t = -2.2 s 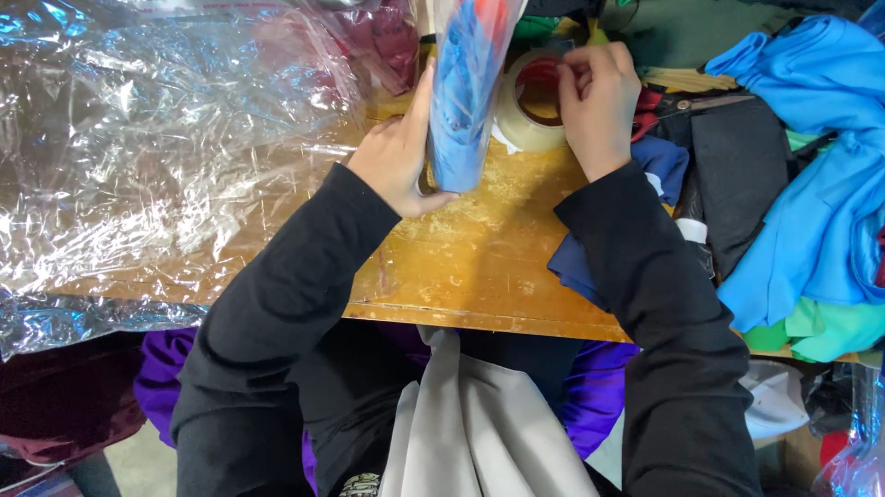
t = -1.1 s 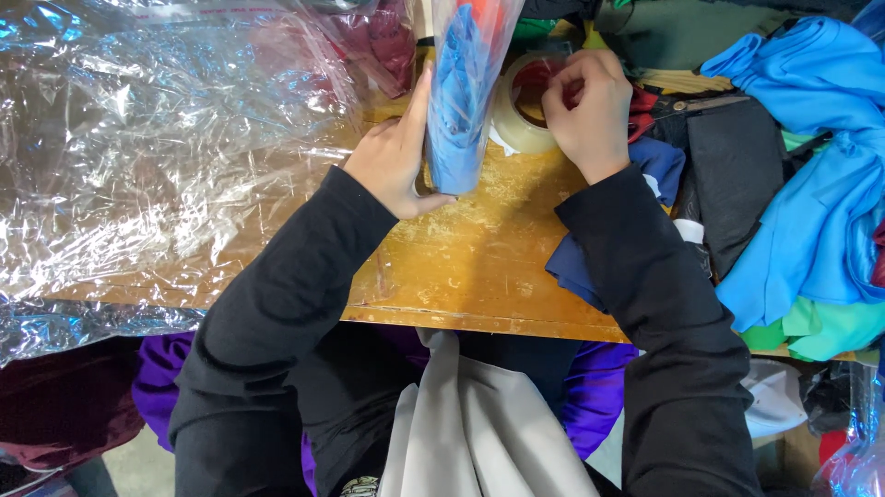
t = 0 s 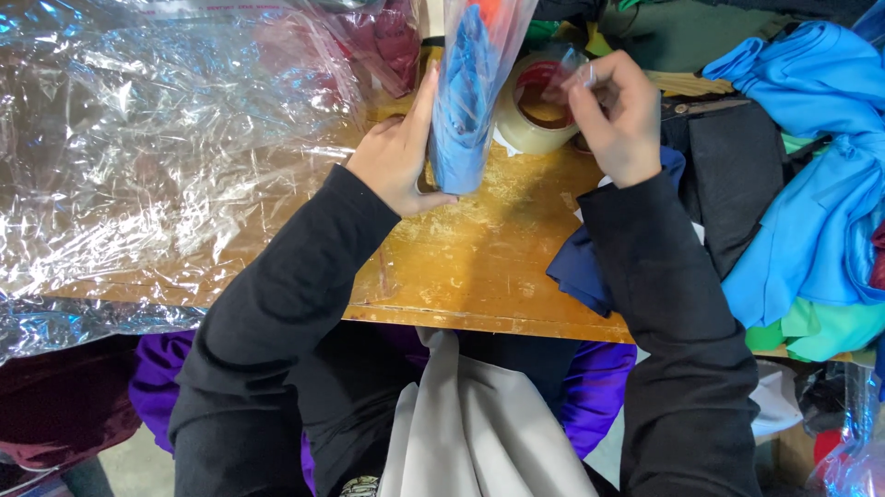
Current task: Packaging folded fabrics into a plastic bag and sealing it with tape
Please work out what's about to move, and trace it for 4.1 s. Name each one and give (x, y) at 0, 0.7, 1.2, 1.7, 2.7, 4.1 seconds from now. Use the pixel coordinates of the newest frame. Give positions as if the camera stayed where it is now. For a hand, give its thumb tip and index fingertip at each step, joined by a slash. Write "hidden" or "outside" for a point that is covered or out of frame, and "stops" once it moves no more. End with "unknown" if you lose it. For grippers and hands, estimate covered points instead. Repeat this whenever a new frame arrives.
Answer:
left hand: (461, 202)/(431, 74) (455, 212)/(435, 74) (454, 211)/(436, 75) (464, 222)/(433, 73) (469, 196)/(437, 75) (473, 199)/(439, 77)
right hand: (576, 88)/(574, 90) (474, 212)/(479, 205) (464, 203)/(476, 202) (467, 196)/(485, 204) (480, 217)/(498, 216) (478, 198)/(477, 200)

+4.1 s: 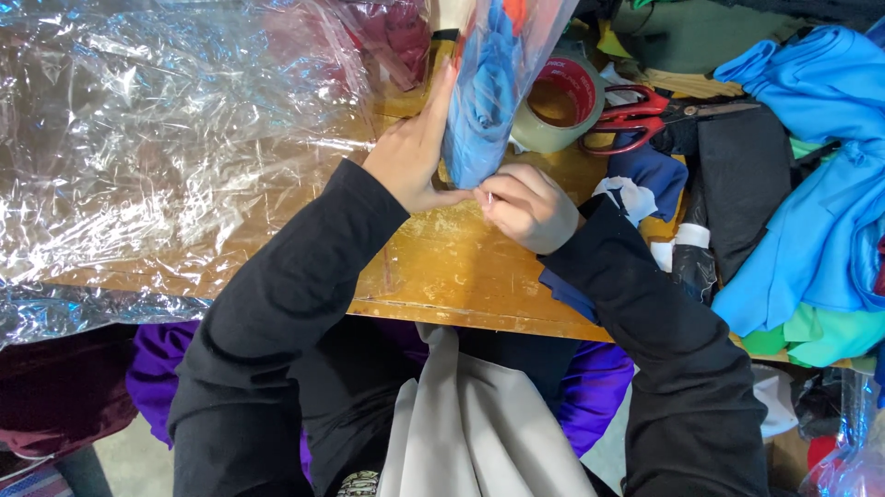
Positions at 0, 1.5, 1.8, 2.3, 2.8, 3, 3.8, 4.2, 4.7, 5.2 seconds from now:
clear plastic bag of blue and orange fabrics: (491, 83) (474, 70) (475, 70) (472, 72) (474, 71) (475, 70) (423, 55) (449, 57) (501, 48) (504, 47)
clear tape roll with red core: (555, 102) (555, 102) (555, 102) (555, 102) (555, 102) (555, 102) (553, 107) (595, 122) (633, 142) (559, 168)
left hand: (479, 196)/(450, 72) (442, 170)/(426, 76) (443, 170)/(429, 78) (443, 172)/(430, 79) (442, 171)/(429, 77) (443, 172)/(430, 77) (401, 149)/(384, 75) (432, 130)/(427, 99) (457, 105)/(413, 38) (507, 185)/(503, 139)
right hand: (485, 195)/(485, 197) (576, 80)/(582, 75) (585, 70)/(587, 65) (574, 71)/(580, 72) (582, 69)/(588, 56) (584, 70)/(614, 4) (587, 83)/(602, 51) (634, 90)/(656, 59) (669, 96)/(695, 62) (593, 129)/(615, 99)

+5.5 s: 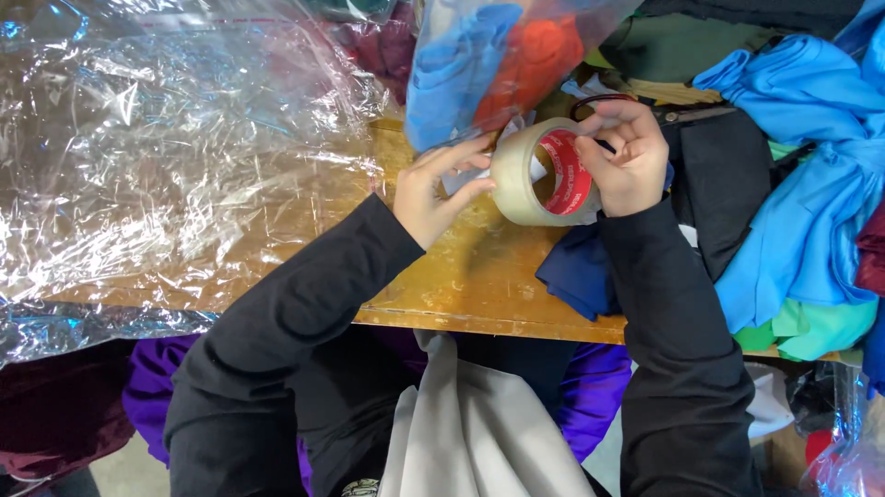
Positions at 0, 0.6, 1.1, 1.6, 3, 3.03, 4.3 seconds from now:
clear tape roll with red core: (543, 173) (547, 175) (542, 176) (536, 176) (513, 181) (510, 181) (508, 188)
left hand: (497, 182)/(488, 141) (494, 181)/(499, 152) (489, 173)/(497, 161) (482, 165)/(486, 159) (487, 171)/(490, 170) (488, 171)/(489, 171) (486, 180)/(486, 180)
right hand: (577, 138)/(601, 110) (577, 137)/(598, 110) (574, 137)/(598, 111) (571, 137)/(596, 115) (540, 145)/(554, 122) (537, 145)/(545, 128) (532, 150)/(529, 143)

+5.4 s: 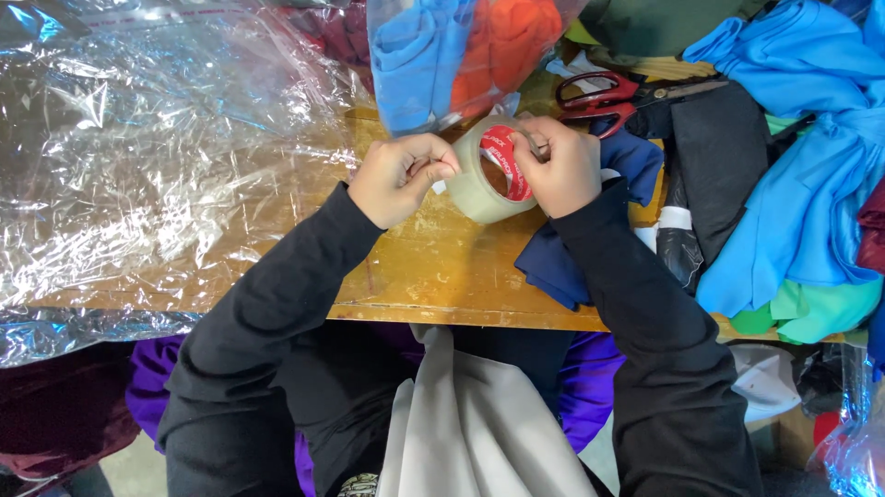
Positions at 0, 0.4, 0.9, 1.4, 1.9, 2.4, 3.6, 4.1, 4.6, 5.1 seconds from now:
clear tape roll with red core: (494, 168) (497, 163) (496, 160) (510, 145) (544, 126) (562, 120) (513, 147) stops
red-handled scissors: (637, 98) (637, 98) (637, 98) (637, 98) (637, 98) (637, 98) (737, 77) (487, 123) (487, 94) (498, 169)
left hand: (458, 166)/(459, 165) (462, 161)/(464, 147) (463, 158)/(460, 158) (463, 163)/(442, 101) (471, 170)/(463, 133) (451, 157)/(440, 116) (406, 151)/(393, 125) (408, 150)/(401, 128) (411, 153)/(405, 130) (417, 188)/(419, 151)
right hand: (519, 134)/(519, 128) (527, 131)/(529, 125) (526, 126)/(531, 124) (543, 118)/(547, 116) (583, 104)/(594, 106) (602, 112)/(625, 120) (727, 54)/(760, 35) (536, 177)/(546, 64) (644, 22)/(558, 20) (619, 144)/(565, 97)

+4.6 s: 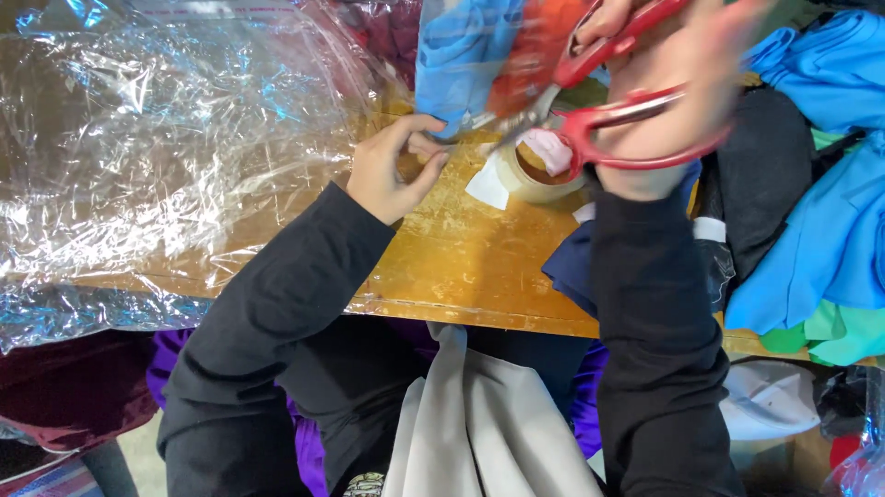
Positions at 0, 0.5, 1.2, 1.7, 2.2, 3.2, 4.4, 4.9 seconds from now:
red-handled scissors: (567, 104) (547, 176) (527, 260) stops
left hand: (443, 152)/(440, 129) (449, 187)/(453, 151) (444, 181)/(460, 152) (442, 178)/(457, 150) (442, 175)/(459, 150) stops
right hand: (720, 32)/(617, 25) (666, 154)/(609, 103) (646, 222)/(636, 200) (483, 225)/(487, 227) (525, 189)/(520, 197) (475, 218)/(485, 220) (472, 219)/(477, 218) (472, 195)/(474, 213)

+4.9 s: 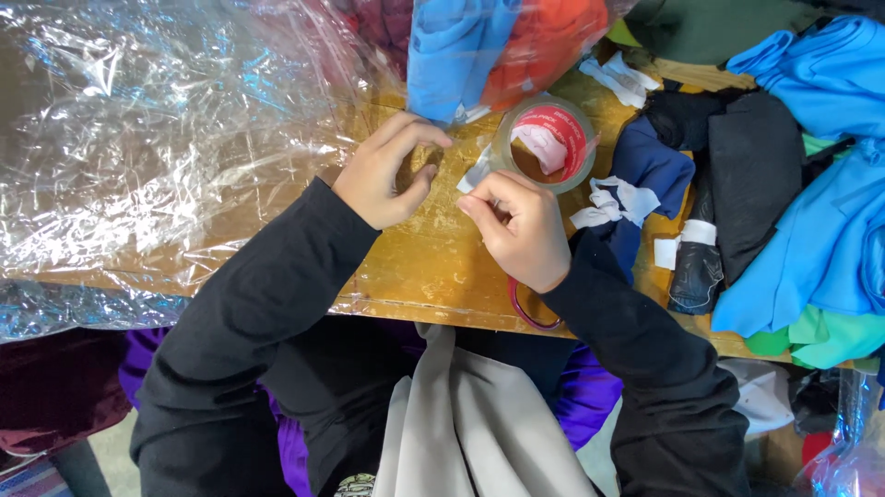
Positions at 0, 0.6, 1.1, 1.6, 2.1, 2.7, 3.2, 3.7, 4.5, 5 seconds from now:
red-handled scissors: (517, 273) (517, 273) (517, 273) (511, 260) (515, 229) (484, 135) (467, 122) (463, 124) (474, 135) (475, 126)
left hand: (430, 167)/(449, 143) (430, 164)/(448, 140) (426, 156)/(432, 112) (429, 153)/(430, 111) (433, 155)/(429, 111) (433, 157)/(429, 124) (433, 158)/(432, 127) (432, 158)/(433, 130) (432, 159)/(433, 131) (428, 154)/(433, 121)
right hand: (465, 193)/(467, 211) (480, 186)/(484, 199) (685, 101)/(707, 96) (519, 288)/(538, 241) (540, 233)/(522, 191) (509, 117)/(501, 126) (483, 135)/(476, 129) (484, 132)/(474, 127) (485, 140)/(482, 140) (490, 126)/(481, 121)

